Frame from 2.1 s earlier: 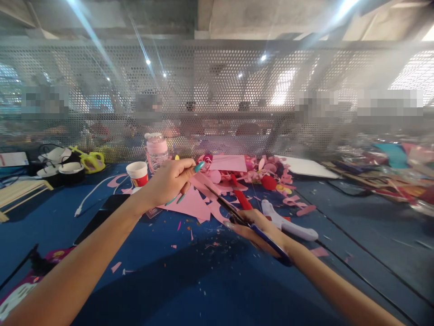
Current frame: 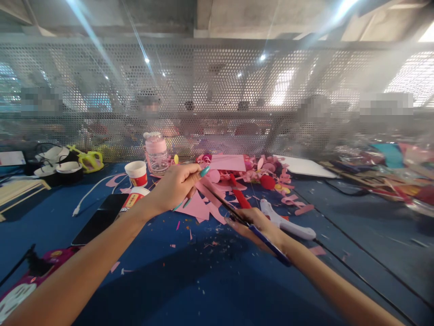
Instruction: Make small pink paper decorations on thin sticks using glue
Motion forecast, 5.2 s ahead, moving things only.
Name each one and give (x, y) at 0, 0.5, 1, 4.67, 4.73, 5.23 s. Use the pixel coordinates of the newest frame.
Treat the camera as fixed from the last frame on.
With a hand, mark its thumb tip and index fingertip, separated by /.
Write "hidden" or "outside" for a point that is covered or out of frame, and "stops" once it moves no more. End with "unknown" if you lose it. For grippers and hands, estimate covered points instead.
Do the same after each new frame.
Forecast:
left hand: (205, 173)/(198, 186) (204, 174)/(200, 185) (209, 179)/(208, 189) (204, 201)/(213, 184) stops

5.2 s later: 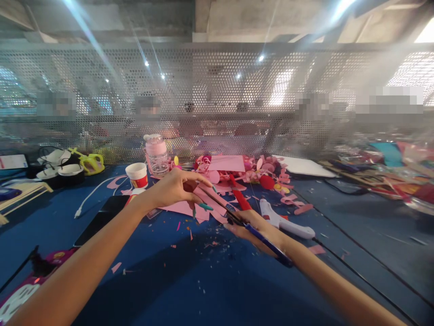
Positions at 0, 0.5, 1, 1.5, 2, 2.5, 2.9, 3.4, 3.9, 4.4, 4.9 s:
blue-handled scissors: (245, 225) (245, 225) (246, 225) (245, 222) (229, 234) (222, 238) stops
left hand: (204, 202)/(212, 188) (204, 203)/(212, 188) (204, 203)/(212, 189) (207, 194)/(211, 174) (199, 191)/(206, 204) (193, 187)/(199, 190) (196, 192)/(202, 194) (198, 196)/(204, 197) (195, 191)/(202, 192) (197, 192)/(204, 190) (198, 193)/(203, 186)
right hand: (225, 225)/(239, 232) (225, 225)/(237, 234) (225, 226)/(241, 232) (226, 222)/(241, 230) (211, 228)/(220, 238) (203, 234)/(210, 242) (205, 233)/(207, 240) (206, 235)/(208, 240) (205, 236)/(205, 239) (206, 237)/(206, 241) (206, 234)/(202, 237)

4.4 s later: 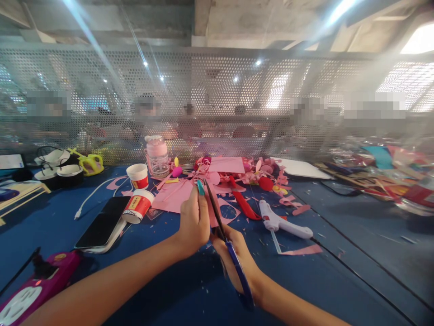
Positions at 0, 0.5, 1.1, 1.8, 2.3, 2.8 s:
blue-handled scissors: (226, 239) (226, 239) (225, 239) (227, 239) (230, 209) (226, 212)
left hand: (201, 193)/(207, 191) (202, 194)/(206, 187) (203, 194)/(207, 186) (204, 192)/(207, 187) (203, 190)/(205, 198) (206, 193)/(208, 201)
right hand: (210, 237)/(209, 242) (210, 235)/(205, 238) (209, 237)/(207, 240) (213, 231)/(212, 243) (234, 216)/(238, 216) (231, 214)/(234, 208)

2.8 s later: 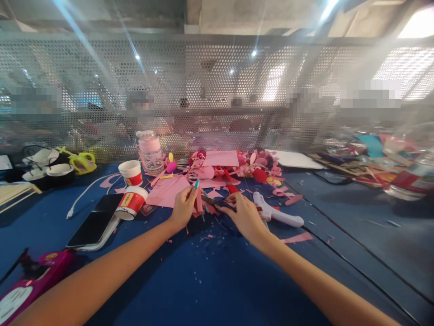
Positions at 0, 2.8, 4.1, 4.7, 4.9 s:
pink paper strip: (199, 201) (225, 184) (250, 183) (242, 184) (234, 185)
left hand: (199, 187)/(202, 195) (206, 191)/(207, 199) (199, 187)/(194, 189) (170, 185)/(166, 178) (168, 184)/(170, 180)
right hand: (225, 206)/(228, 200) (229, 195)/(234, 200) (249, 178)/(252, 199) (254, 180)/(253, 200) (249, 182)/(249, 202)

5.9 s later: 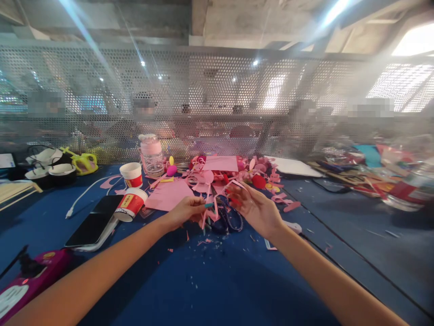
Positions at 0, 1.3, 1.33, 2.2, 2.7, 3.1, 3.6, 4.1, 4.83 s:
pink paper strip: (237, 185) (226, 176) (224, 180) (196, 197) (189, 190) (211, 207) (194, 202) (188, 202) (182, 219)
thin pink stick: (206, 207) (204, 225) (204, 225) (204, 225) (204, 225) (204, 225) (204, 225) (203, 222) (204, 216)
left hand: (211, 207)/(208, 211) (199, 182)/(195, 185) (199, 178)/(195, 181) unknown
right hand: (245, 186)/(237, 184) (245, 187)/(244, 188) (246, 187)/(242, 186) (214, 211)/(212, 214) (221, 208)/(223, 203) (221, 209)/(221, 202) (202, 226)/(213, 220) (206, 231)/(211, 234) (211, 231)/(210, 231)

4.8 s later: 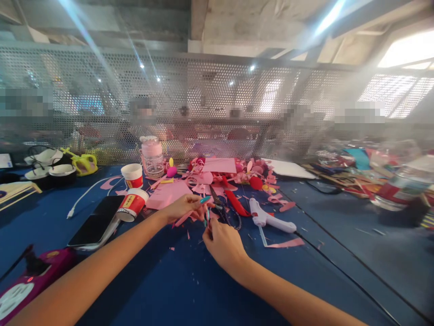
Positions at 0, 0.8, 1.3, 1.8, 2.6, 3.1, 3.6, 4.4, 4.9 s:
white hot glue gun: (267, 218) (259, 210) (261, 202) (249, 214) stops
pink paper strip: (184, 217) (161, 211) stops
thin pink stick: (206, 214) (208, 217) (213, 215) (213, 208) stops
left hand: (206, 203)/(206, 212) (209, 205)/(208, 212) (216, 214)/(215, 223) (218, 220)/(218, 227) stops
right hand: (212, 230)/(210, 230) (266, 217)/(263, 212) (256, 207)/(255, 210) (243, 219)/(245, 223) (242, 218)/(245, 223) (243, 218)/(243, 221) (244, 217)/(246, 222) stops

